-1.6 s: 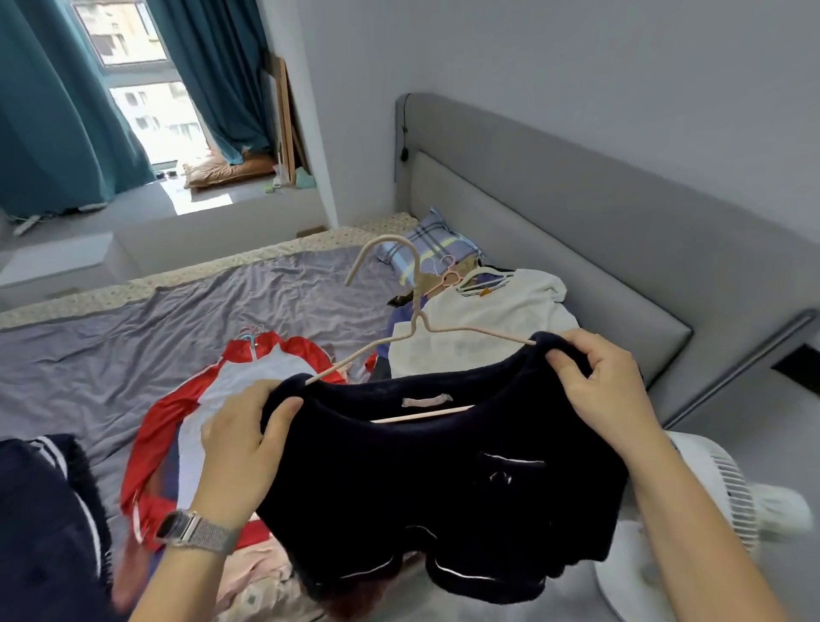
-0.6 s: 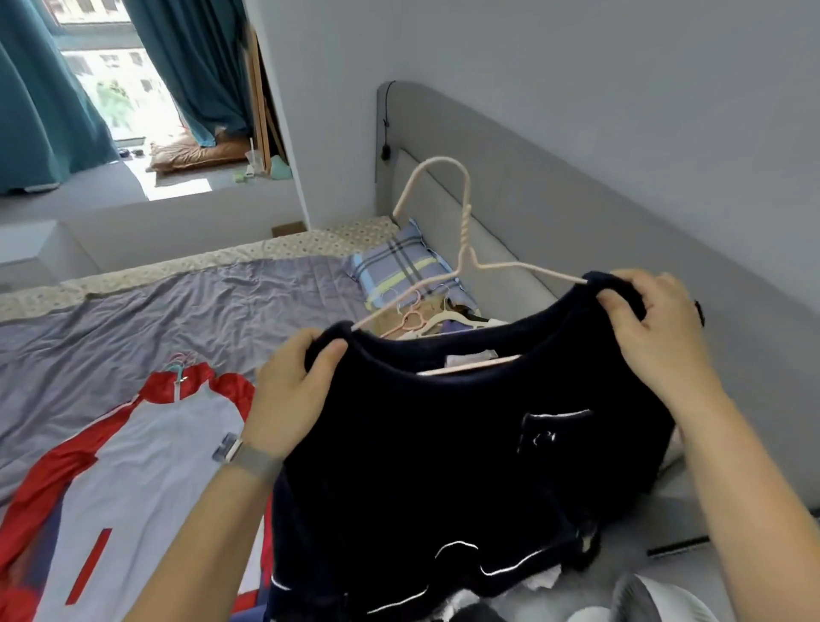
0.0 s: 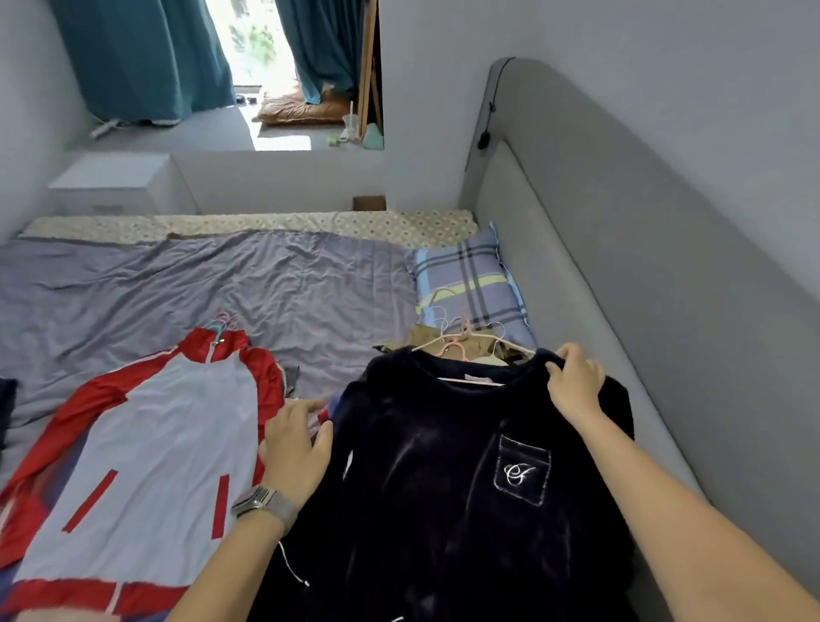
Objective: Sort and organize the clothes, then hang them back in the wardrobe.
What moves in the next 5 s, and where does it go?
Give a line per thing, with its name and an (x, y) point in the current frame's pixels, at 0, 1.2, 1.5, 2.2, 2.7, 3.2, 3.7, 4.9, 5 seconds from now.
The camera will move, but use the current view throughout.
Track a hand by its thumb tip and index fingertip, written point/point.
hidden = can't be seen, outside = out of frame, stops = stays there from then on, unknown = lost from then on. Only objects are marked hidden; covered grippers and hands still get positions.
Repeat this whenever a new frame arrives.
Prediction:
dark navy velvet top on hanger: (468, 500) (484, 444) stops
red and white jacket on hanger: (160, 468) (160, 468) (160, 468) (160, 468) (184, 437) (177, 452) (193, 464) (185, 505) (175, 509)
left hand: (328, 422)/(325, 408) (43, 474)/(49, 452) outside (136, 409)/(134, 394) (149, 420)/(147, 408) (122, 410)/(123, 399) (118, 418)/(114, 406) (93, 417)/(91, 442) (69, 416)/(58, 452)
right hand: (551, 367)/(558, 359) (225, 427)/(225, 416) (166, 456)/(173, 438) (245, 408)/(250, 385) (225, 370)/(242, 357) (231, 377)/(222, 354) (220, 393)/(214, 395) (148, 424)/(177, 427) (130, 433)/(174, 430)

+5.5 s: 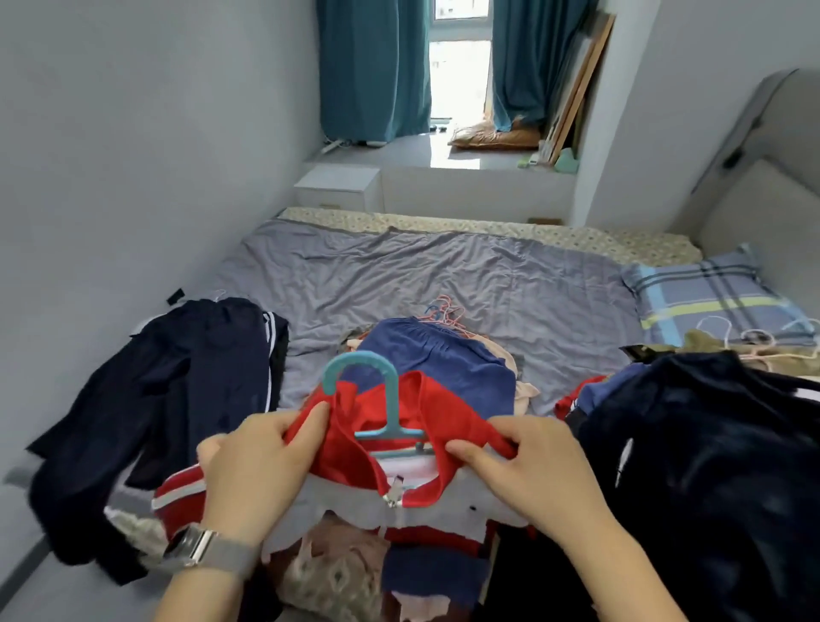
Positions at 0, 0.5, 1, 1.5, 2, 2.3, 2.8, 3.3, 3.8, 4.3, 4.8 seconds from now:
red and white jacket on hanger: (384, 507) (578, 532) outside (725, 541) (721, 488) stops
blue pants on hanger: (442, 359) (442, 359) (442, 359) (442, 359) (442, 359) (442, 359) (442, 359) (424, 379) (418, 374) (420, 370) (207, 469)
left hand: (330, 391)/(316, 453) (798, 287)/(637, 350) outside (766, 396)/(769, 385) (575, 352)/(562, 341) (446, 335)/(434, 311) (425, 337)/(411, 312) (415, 363)/(406, 350) (413, 376)/(409, 354) (363, 343)/(358, 337) (62, 424)/(55, 452)
right hand: (450, 447)/(506, 459) outside outside outside (655, 339)/(648, 296) (537, 345)/(543, 314) (500, 358)/(503, 339) (476, 343)/(476, 336) (442, 343)/(443, 346) (426, 338)/(440, 341) (286, 379)/(285, 359)

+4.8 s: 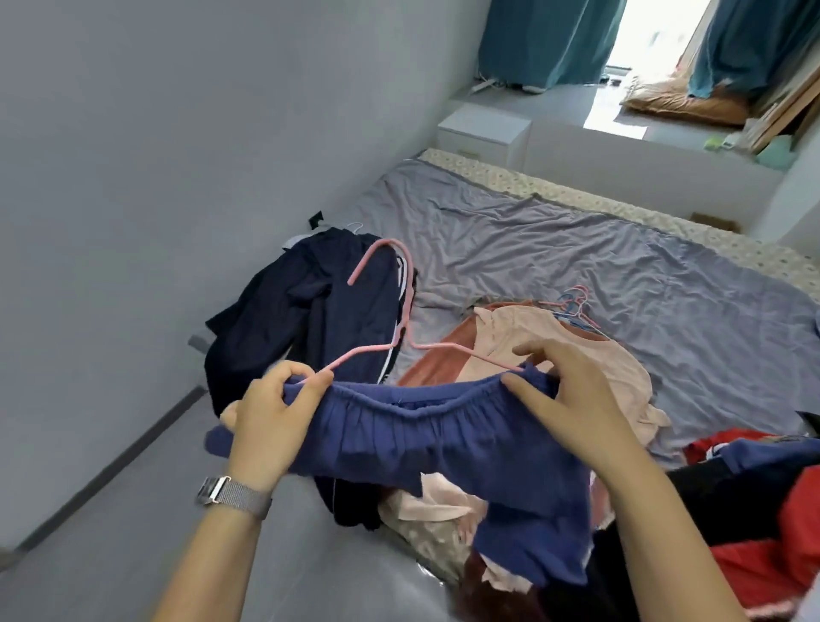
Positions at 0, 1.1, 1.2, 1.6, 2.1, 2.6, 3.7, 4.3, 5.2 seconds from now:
blue pants on hanger: (436, 442) (219, 311) (234, 289) (275, 285) (307, 259) (331, 291) (320, 295) (334, 311) (334, 311)
left hand: (329, 366)/(321, 387) (78, 163)/(79, 162) (102, 162)/(105, 157) (198, 177)/(199, 175) (276, 162)/(282, 164) (322, 215)/(325, 218) (284, 338)/(276, 338) (293, 358)/(290, 359) (524, 326)/(517, 316)
right hand: (508, 379)/(510, 359) (263, 167)/(281, 189) (275, 155)/(291, 174) (311, 196)/(328, 198) (317, 269)/(323, 270) (349, 278)/(348, 295) (327, 367)/(327, 362) (363, 413)/(356, 410) (626, 369)/(635, 363)

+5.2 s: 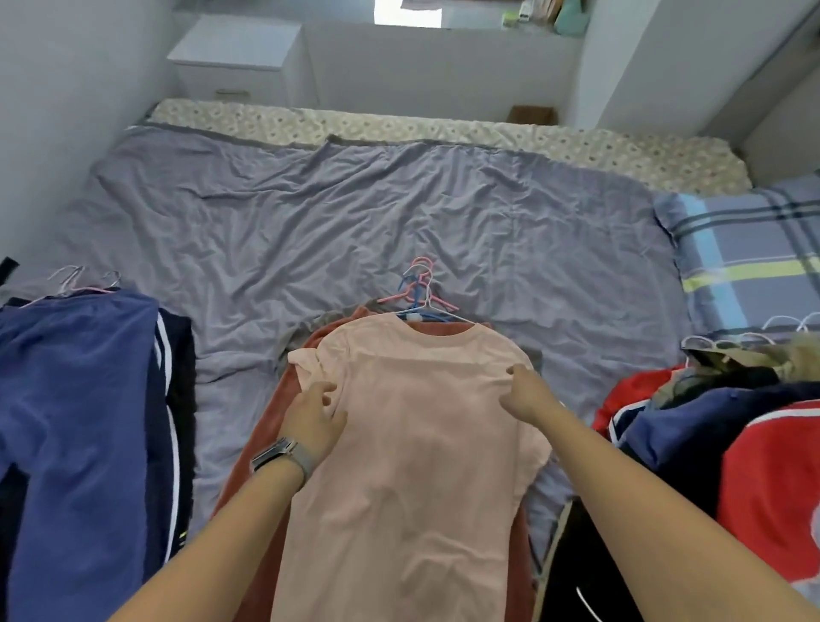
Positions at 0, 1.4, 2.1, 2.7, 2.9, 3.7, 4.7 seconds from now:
pale pink T-shirt on hanger: (416, 475) (407, 498) outside hidden hidden hidden outside
left hand: (346, 408)/(334, 387) (344, 373)/(354, 372) unknown
right hand: (505, 397)/(512, 372) (494, 384)/(500, 401) unknown

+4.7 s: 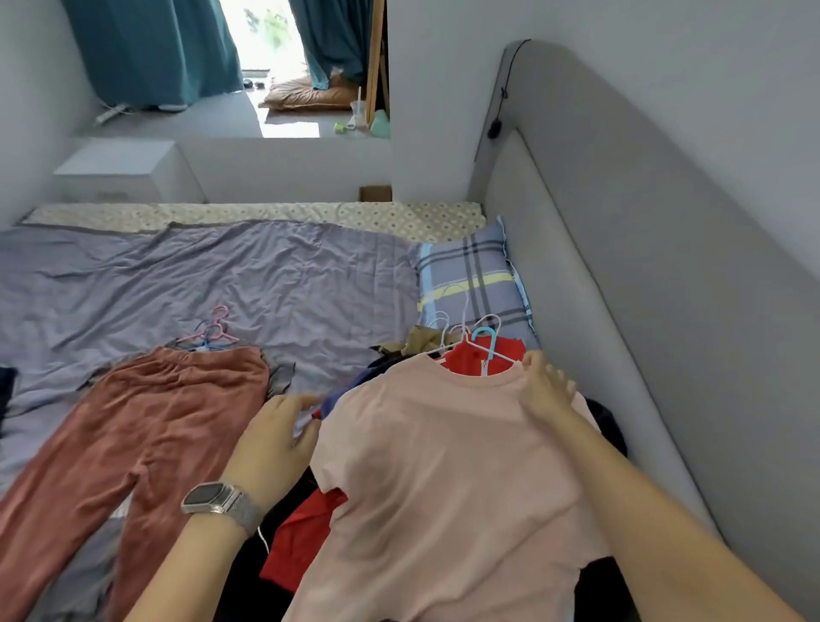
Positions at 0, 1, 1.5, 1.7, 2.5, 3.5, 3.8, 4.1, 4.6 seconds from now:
pale pink T-shirt on hanger: (455, 494) (491, 440) stops
rust fleece pants on hanger: (147, 449) (147, 449) (147, 449) (147, 449) (147, 449) (126, 455) (86, 500) outside outside
left hand: (315, 421)/(321, 399) (26, 524)/(39, 505) outside outside (73, 419)/(67, 404) (28, 395)/(29, 375) outside outside unknown
right hand: (534, 392)/(522, 369) (201, 443)/(206, 419) (63, 487)/(83, 457) (101, 470)/(122, 444) (218, 393)/(235, 366) (121, 388)/(147, 394) (11, 427)/(75, 425) outside outside

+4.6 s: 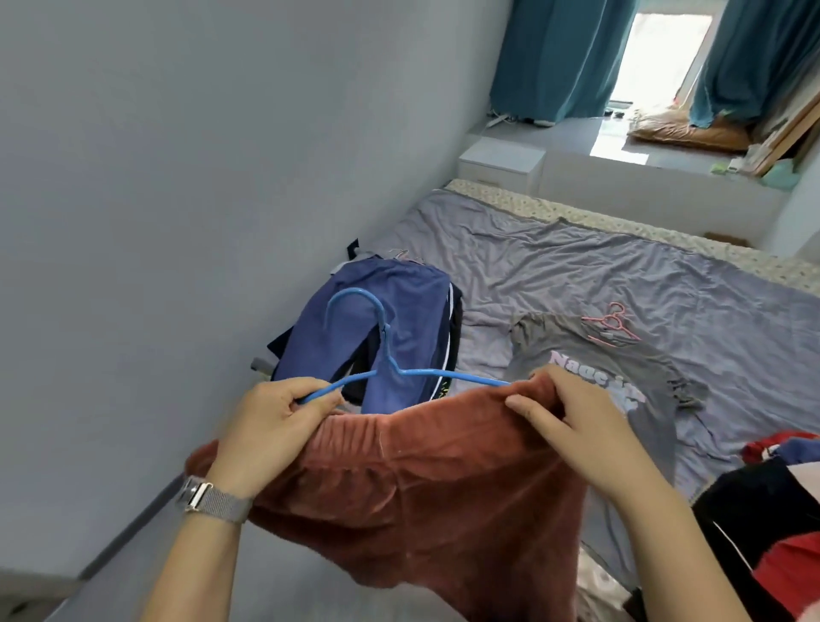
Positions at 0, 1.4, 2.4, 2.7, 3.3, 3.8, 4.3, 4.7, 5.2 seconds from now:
rust fleece pants on hanger: (436, 494) (350, 303) (382, 338) (382, 345) (371, 323) stops
gray printed T-shirt on hanger: (615, 398) (615, 398) (615, 398) (615, 398) (615, 398) (615, 398) (615, 398) (591, 390) (618, 360)
left hand: (339, 394)/(349, 397) (249, 180)/(261, 185) (358, 224)/(355, 229) (373, 240)/(374, 228) (466, 296)/(475, 289) (563, 341)/(562, 328) (579, 343)/(577, 330) (568, 344)/(565, 338) (573, 314)/(569, 303)
right hand: (510, 397)/(541, 412) (374, 182)/(379, 185) (396, 266)/(393, 259) (401, 273)/(398, 267) (528, 350)/(523, 347) (657, 399)/(670, 391) (643, 372)/(670, 345) (620, 361)/(629, 366) (640, 346)/(654, 376)

